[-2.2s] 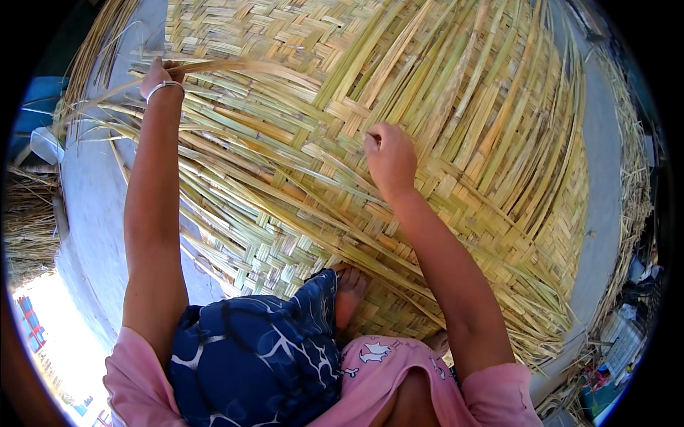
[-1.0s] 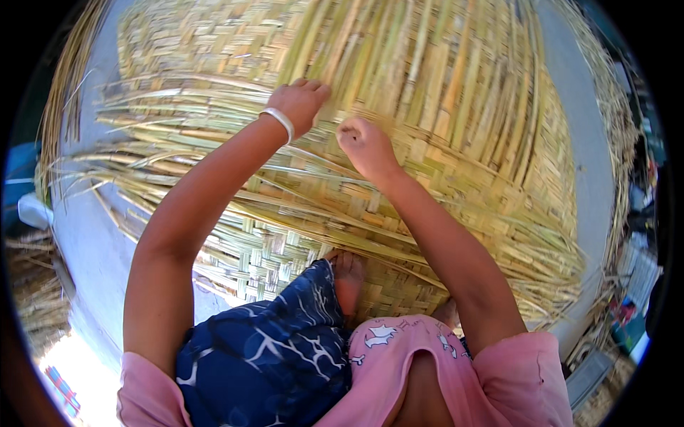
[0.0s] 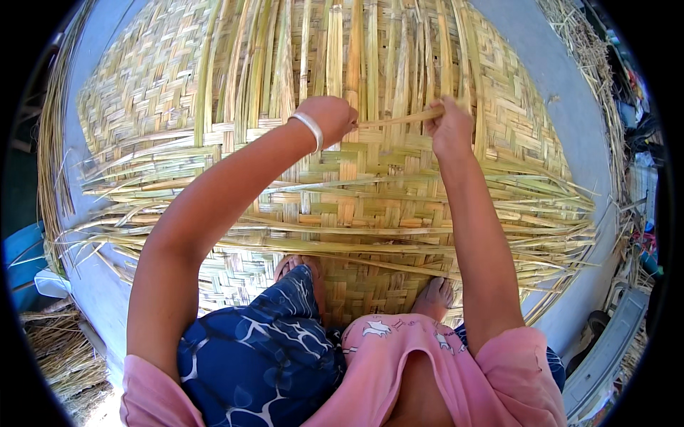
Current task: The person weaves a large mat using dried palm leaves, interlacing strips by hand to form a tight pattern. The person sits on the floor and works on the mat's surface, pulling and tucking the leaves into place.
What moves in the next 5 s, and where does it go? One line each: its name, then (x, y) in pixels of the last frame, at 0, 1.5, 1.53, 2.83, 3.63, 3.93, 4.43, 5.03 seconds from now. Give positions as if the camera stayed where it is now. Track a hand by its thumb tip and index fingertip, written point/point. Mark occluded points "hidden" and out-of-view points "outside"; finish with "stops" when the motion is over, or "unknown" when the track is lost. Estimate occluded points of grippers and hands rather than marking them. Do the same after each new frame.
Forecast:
long tan palm leaf strip: (395, 118) (345, 68) (344, 67) (376, 108) (404, 126) (445, 126) (383, 77) (373, 112)
left hand: (350, 127)/(343, 126) (335, 106)/(336, 99) (334, 106)/(334, 99) (340, 112)/(344, 113) (346, 129)/(354, 116) (403, 132)/(394, 122) (387, 89)/(382, 90) (400, 86)/(400, 94)
right hand: (445, 94)/(437, 95) (364, 63)/(372, 66) (365, 63)/(372, 66) (384, 95)/(383, 91) (441, 131)/(439, 121) (485, 138)/(488, 133) (467, 98)/(462, 92) (433, 74)/(428, 71)

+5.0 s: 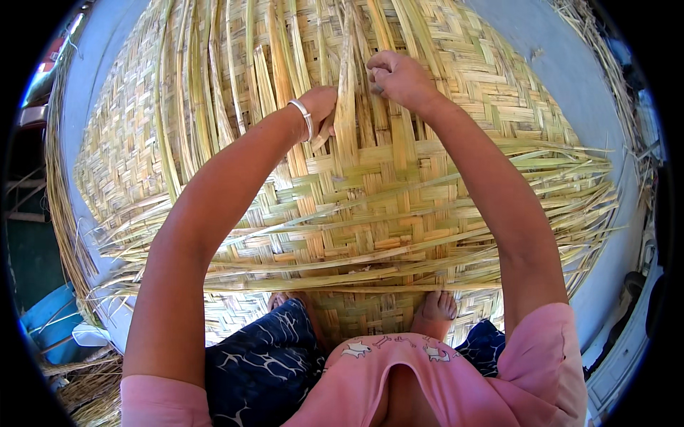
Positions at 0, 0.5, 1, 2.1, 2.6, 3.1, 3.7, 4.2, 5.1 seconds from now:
long tan palm leaf strip: (323, 133) (331, 85) (410, 135) (443, 138) (474, 131) (444, 131) (445, 126) (485, 133) (380, 84)
left hand: (346, 95)/(349, 104) (358, 109)/(367, 113) (317, 122)/(318, 114) (380, 145)/(385, 127) (432, 136)/(427, 130) (429, 134)/(421, 129) (423, 129)/(420, 128) (425, 135)/(422, 133) (387, 100)/(378, 90)
right hand: (374, 71)/(370, 68) (341, 65)/(339, 63) (450, 122)/(446, 121) (508, 142)/(491, 143) (457, 125)/(452, 126) (439, 128)/(439, 138) (459, 120)/(460, 130) (539, 124)/(536, 132) (432, 89)/(427, 84)

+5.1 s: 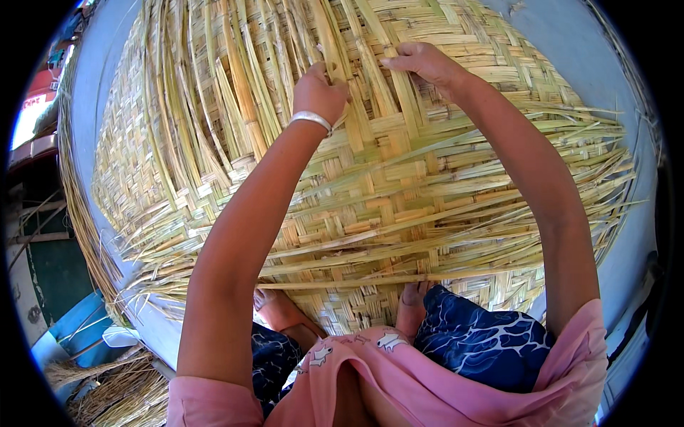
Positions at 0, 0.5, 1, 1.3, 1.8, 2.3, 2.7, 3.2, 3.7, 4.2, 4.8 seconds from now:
long tan palm leaf strip: (333, 69) (334, 51) (335, 54) (332, 57) (326, 101) (326, 71) (330, 73) (358, 46) (384, 40) (406, 57) (401, 59)
left hand: (342, 84)/(334, 76) (344, 78)/(335, 78) (343, 78)/(337, 77) (342, 82)/(331, 82) (328, 74)/(334, 72) (370, 86)/(367, 78) (366, 84)/(362, 74) (343, 84)/(352, 80) (365, 83)/(370, 80) (368, 86)/(369, 81) (362, 90)/(370, 79)
right hand: (381, 64)/(384, 59) (365, 66)/(364, 59) (367, 68)/(366, 58) (370, 69)/(368, 57) (372, 67)/(373, 64) (376, 71)/(371, 63) (379, 73)/(381, 65) (370, 59)/(372, 42) (390, 51)/(382, 51) (384, 72)/(384, 74) (383, 77)/(382, 79)

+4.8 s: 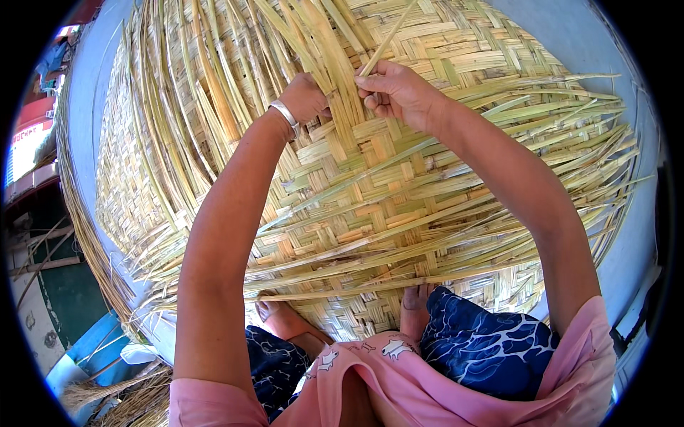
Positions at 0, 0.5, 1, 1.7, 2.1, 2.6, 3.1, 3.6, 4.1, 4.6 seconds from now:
long tan palm leaf strip: (376, 58) (399, 74) (409, 96) (382, 75) (383, 98) (409, 101) (399, 116) hidden hidden hidden
left hand: (341, 95)/(348, 82) (332, 88)/(337, 85) (330, 135)/(327, 124) (388, 98)/(379, 100) (378, 97)/(378, 102) (371, 108)/(370, 96) (387, 127)/(382, 113) (381, 120)/(370, 101) (300, 99)/(284, 90) (307, 121)/(287, 121)
right hand: (358, 80)/(359, 81) (369, 95)/(378, 102) (392, 97)/(395, 114) (399, 95)/(394, 87) (388, 100)/(387, 94) (418, 94)/(415, 89) (420, 133)/(414, 122) (424, 187)/(418, 177) (428, 219)/(419, 209) unknown

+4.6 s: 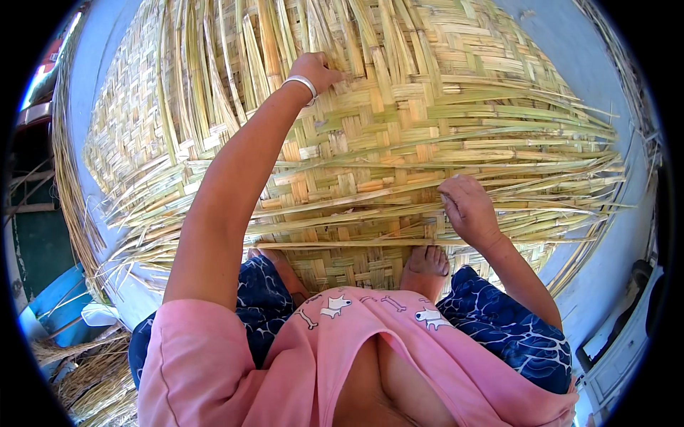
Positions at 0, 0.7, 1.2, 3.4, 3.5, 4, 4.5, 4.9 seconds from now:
left hand: (344, 77)/(324, 74) (360, 110)/(343, 108) (358, 111)/(344, 106) (371, 99)/(347, 93) (373, 89)/(354, 82) (392, 78)/(369, 73) (380, 75)/(368, 67) (395, 96)/(404, 76)

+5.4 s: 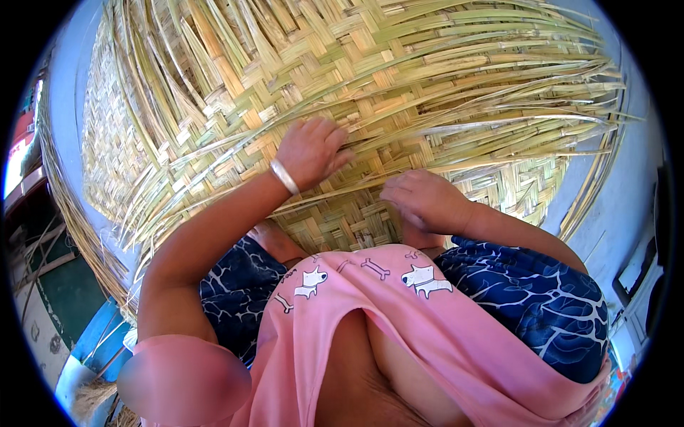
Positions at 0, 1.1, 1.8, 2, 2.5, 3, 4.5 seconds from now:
long yellow palm leaf strip: (369, 144) (362, 140) (409, 93) (428, 63) (300, 0) (143, 80) (238, 106)
left hand: (344, 154)/(342, 135) (326, 140)/(322, 135) (330, 141)/(322, 138) (292, 146)/(277, 155) (64, 198)/(63, 193) unknown
right hand: (403, 211)/(389, 198) (406, 135)/(392, 147) (459, 61)/(440, 69) (513, 29)/(493, 30) (531, 24)/(525, 27) (540, 47)/(532, 44) outside

